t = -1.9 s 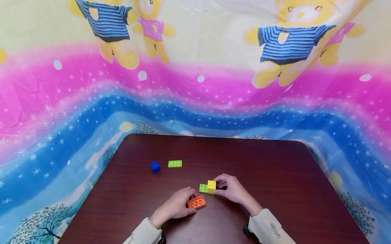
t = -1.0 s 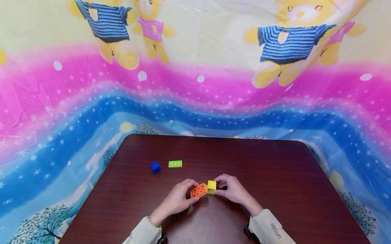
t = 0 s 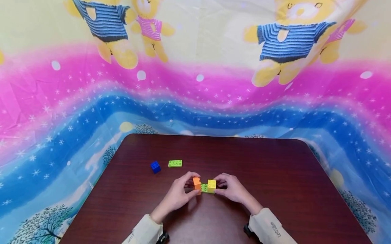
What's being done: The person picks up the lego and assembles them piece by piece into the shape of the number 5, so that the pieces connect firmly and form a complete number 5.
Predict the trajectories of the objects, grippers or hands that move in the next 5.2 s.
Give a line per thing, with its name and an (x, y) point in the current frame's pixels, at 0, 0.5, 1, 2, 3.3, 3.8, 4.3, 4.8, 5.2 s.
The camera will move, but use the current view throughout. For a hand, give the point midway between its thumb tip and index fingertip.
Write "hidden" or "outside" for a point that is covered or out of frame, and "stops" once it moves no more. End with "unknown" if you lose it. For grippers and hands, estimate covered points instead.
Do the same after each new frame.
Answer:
orange rectangular lego brick: (197, 184) (197, 182) (203, 181) (208, 182) stops
left hand: (202, 185) (200, 183) (206, 183) (211, 183) stops

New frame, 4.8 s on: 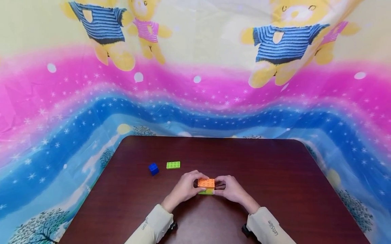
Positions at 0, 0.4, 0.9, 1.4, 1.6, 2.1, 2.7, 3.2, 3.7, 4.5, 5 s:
blue square lego brick: (153, 169) (153, 169) (153, 169) (153, 169) (153, 169) (153, 169) (153, 169) (153, 169) (153, 169) (165, 163) (179, 167)
left hand: (210, 185) (210, 185) (206, 183) (205, 183) (202, 182) (182, 171) (157, 163) (154, 167) (155, 169) (168, 164) (182, 167)

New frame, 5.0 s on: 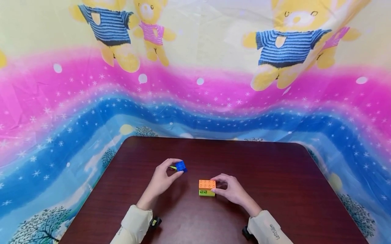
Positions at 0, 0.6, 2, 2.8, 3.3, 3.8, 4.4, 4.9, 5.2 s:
blue square lego brick: (181, 167) (191, 171) (203, 180) stops
left hand: (184, 167) (195, 173) (207, 180) stops

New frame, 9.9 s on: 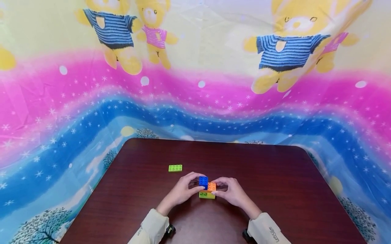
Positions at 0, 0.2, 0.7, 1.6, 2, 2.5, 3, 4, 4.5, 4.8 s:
lime green flat lego plate: (175, 168) (175, 168) (175, 168) (175, 168) (176, 168) (177, 168) (178, 166) (196, 169) (202, 173) (205, 175)
left hand: (208, 183) (206, 183) (189, 170) (174, 167) (174, 169) (175, 170) (176, 169) (194, 171) (200, 175) (203, 177)

